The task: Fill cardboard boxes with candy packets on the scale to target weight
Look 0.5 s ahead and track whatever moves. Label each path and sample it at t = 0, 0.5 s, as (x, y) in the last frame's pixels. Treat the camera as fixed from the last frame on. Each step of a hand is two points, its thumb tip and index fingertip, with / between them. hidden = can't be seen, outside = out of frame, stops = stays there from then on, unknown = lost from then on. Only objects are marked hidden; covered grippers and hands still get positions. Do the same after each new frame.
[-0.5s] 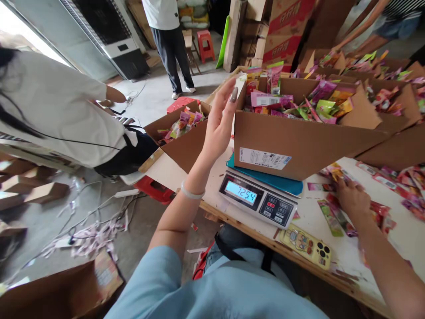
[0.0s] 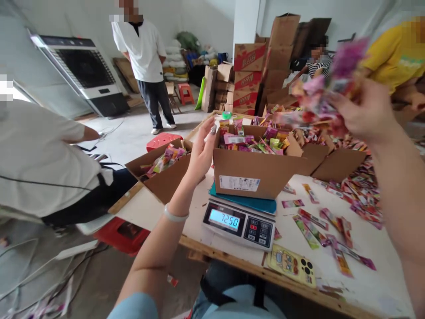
handful of candy packets: (325, 93) (265, 140)

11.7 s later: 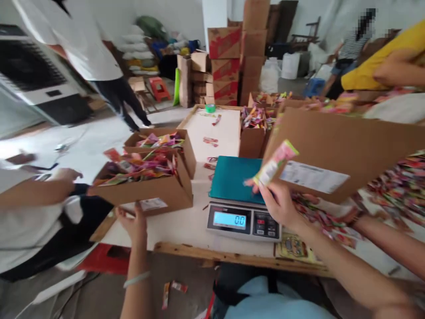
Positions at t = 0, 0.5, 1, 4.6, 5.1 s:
cardboard box of candy: (143, 184) (156, 183) (106, 209) hidden hidden
left hand: (140, 202)/(130, 203) (159, 193)/(127, 198) (185, 177)/(153, 166) (206, 165)/(191, 149) (208, 167)/(194, 152)
right hand: (260, 188)/(252, 194) (345, 236)/(353, 247) (302, 201)/(317, 191) unknown

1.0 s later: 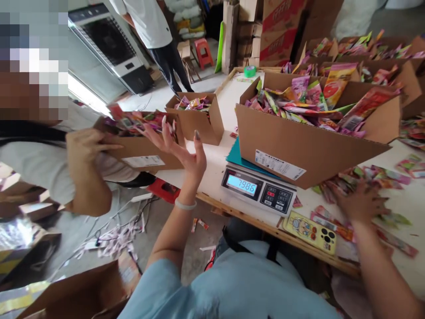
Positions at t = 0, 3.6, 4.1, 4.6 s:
left hand: (196, 131)/(173, 119) (213, 121)/(203, 104) (221, 127)/(209, 110) (224, 126)/(212, 109)

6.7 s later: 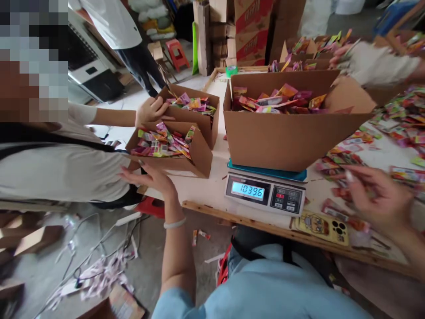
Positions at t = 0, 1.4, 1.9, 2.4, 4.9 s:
handful of candy packets: hidden (284, 69) (275, 92) (275, 92) hidden
left hand: (145, 163)/(123, 165) (217, 76)/(215, 56) (218, 85)/(215, 67) (222, 90)/(220, 74) unknown
right hand: (345, 180)/(339, 170) (295, 8)/(299, 44) outside (325, 143)/(347, 133) unknown

